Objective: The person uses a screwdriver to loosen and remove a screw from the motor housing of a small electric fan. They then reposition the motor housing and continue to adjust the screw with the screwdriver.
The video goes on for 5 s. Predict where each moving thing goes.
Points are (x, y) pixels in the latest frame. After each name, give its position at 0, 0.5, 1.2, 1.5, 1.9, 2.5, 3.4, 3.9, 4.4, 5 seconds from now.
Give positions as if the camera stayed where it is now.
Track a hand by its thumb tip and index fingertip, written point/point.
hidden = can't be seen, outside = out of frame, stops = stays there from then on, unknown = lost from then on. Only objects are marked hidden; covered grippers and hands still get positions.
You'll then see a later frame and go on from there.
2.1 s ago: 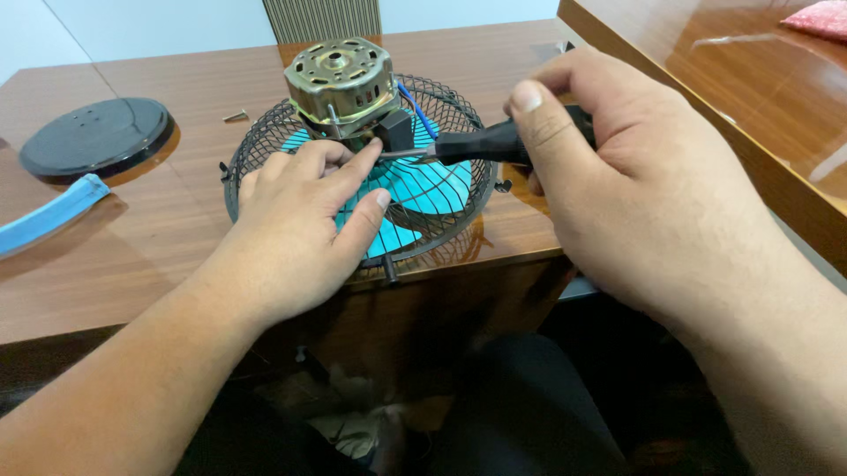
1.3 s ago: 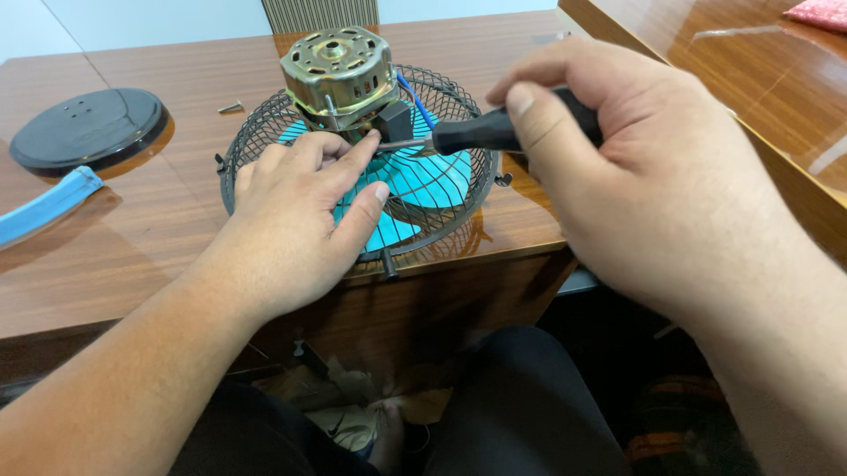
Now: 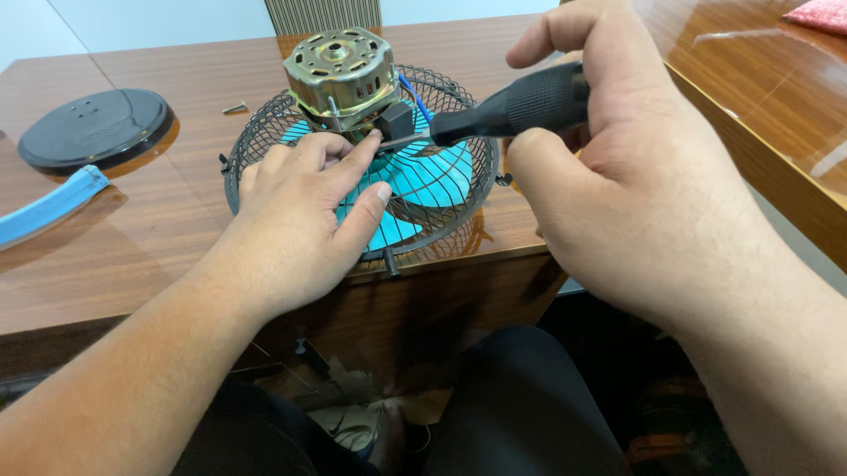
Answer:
black-handled screwdriver: (486, 119) (493, 120) (487, 122) (489, 125) (489, 133) (491, 135) (491, 121) stops
right hand: (524, 138)/(524, 62) (532, 138)/(540, 65) (514, 118)/(533, 70) (531, 122)/(532, 58) (537, 98)/(520, 118) (532, 118)/(521, 112) (526, 97)/(530, 93) (518, 122)/(533, 70) (531, 143)/(527, 68) (513, 142)/(529, 72)

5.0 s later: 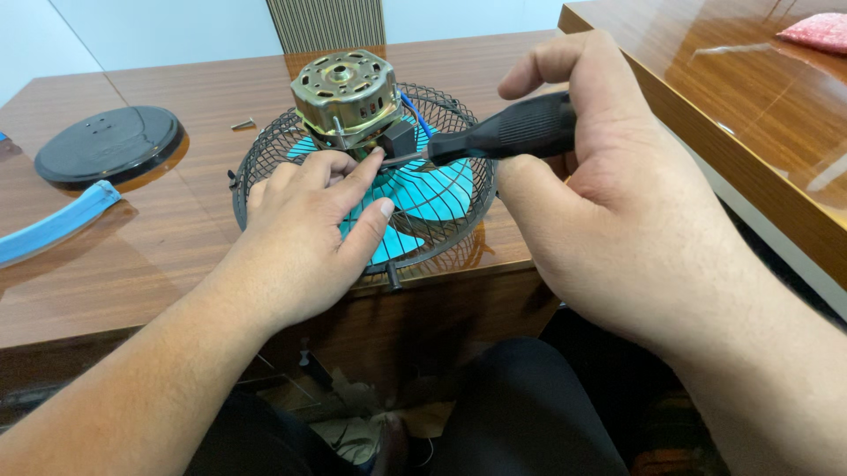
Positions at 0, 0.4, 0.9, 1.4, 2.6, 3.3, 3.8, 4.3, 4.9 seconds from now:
right hand: (507, 158)/(520, 92) (516, 133)/(508, 118) (516, 124)/(503, 116) (512, 114)/(504, 121) (523, 111)/(511, 131) (527, 157)/(525, 88) (527, 147)/(521, 86) (519, 120)/(517, 108) (520, 103)/(505, 128)

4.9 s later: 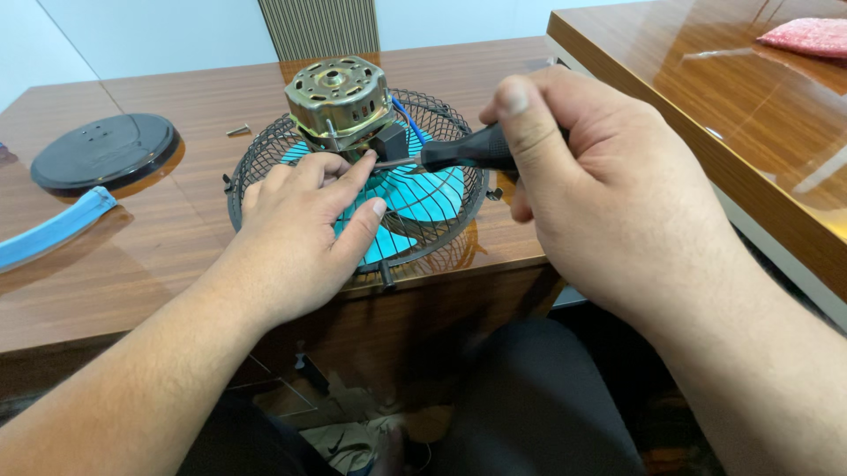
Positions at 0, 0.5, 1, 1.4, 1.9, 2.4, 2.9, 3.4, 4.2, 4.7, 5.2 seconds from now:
right hand: (504, 105)/(491, 130) (523, 118)/(513, 132) (495, 122)/(512, 116) (497, 156)/(505, 92) (509, 152)/(510, 92) (503, 121)/(494, 121) (518, 123)/(507, 132) (514, 125)/(512, 120) (505, 142)/(517, 102) (495, 143)/(504, 105) (499, 147)/(503, 108)

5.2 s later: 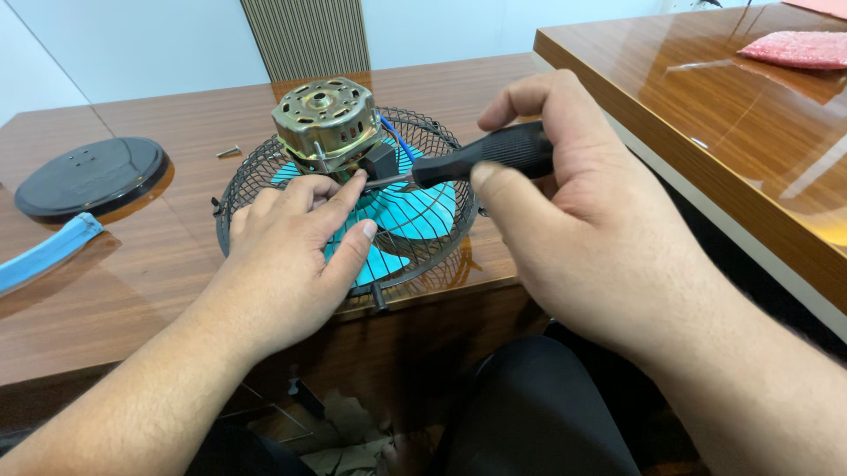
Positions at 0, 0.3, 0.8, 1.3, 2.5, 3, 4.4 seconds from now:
right hand: (484, 171)/(487, 133) (496, 166)/(491, 131) (490, 157)/(480, 139) (495, 158)/(484, 148) (496, 177)/(484, 118) (511, 176)/(484, 117) (505, 164)/(495, 170)

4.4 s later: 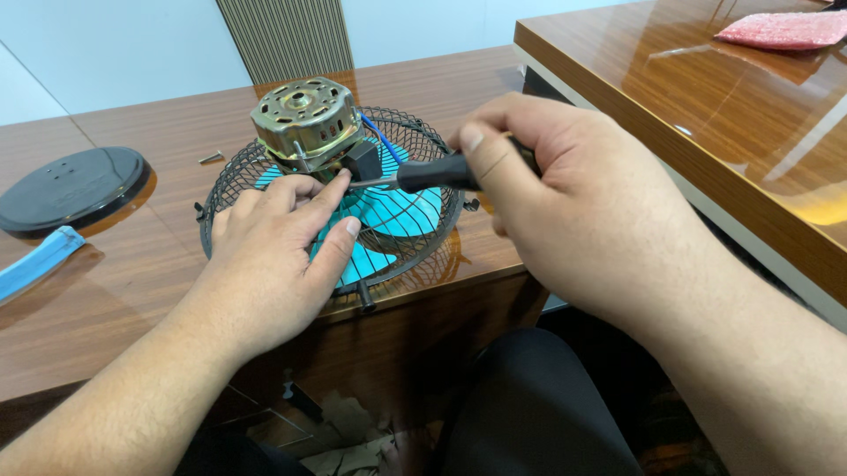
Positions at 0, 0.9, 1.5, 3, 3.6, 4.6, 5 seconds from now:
black-handled screwdriver: (445, 172) (442, 159) (440, 159) (440, 154) (438, 155) (440, 161) (442, 162)
right hand: (483, 155)/(475, 161) (463, 152)/(476, 125) (467, 154)/(468, 126) (476, 175)/(468, 112) (471, 177)/(461, 110) (458, 146)/(452, 128) (461, 127)/(458, 138)

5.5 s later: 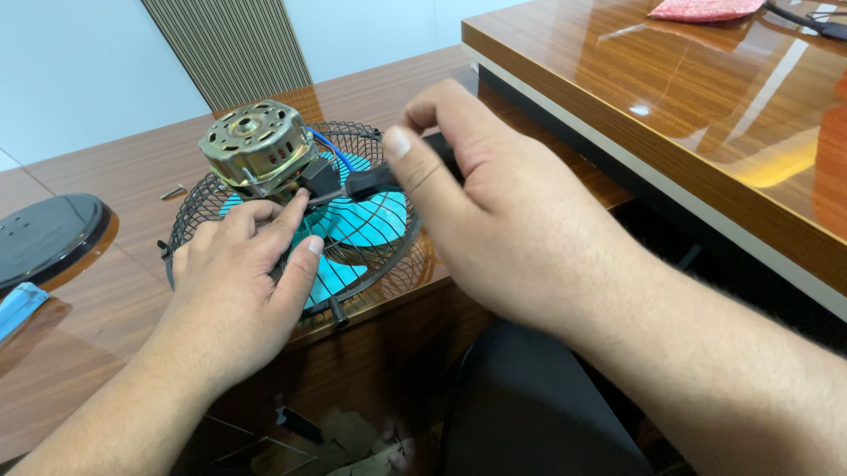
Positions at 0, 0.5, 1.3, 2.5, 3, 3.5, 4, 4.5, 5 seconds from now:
left hand: (312, 250)/(302, 201) (314, 249)/(300, 200) (318, 250)/(304, 204) (318, 253)/(306, 206) (317, 256)/(305, 208) (317, 257)/(304, 206) (317, 257)/(304, 209) (314, 256)/(301, 210) (320, 284)/(290, 208)
right hand: (409, 163)/(413, 160) (411, 204)/(376, 151) (395, 166)/(394, 152) (407, 177)/(402, 162) (422, 158)/(404, 182) (402, 146)/(402, 151) (406, 150)/(414, 149) (414, 182)/(418, 155) (425, 177)/(403, 117)

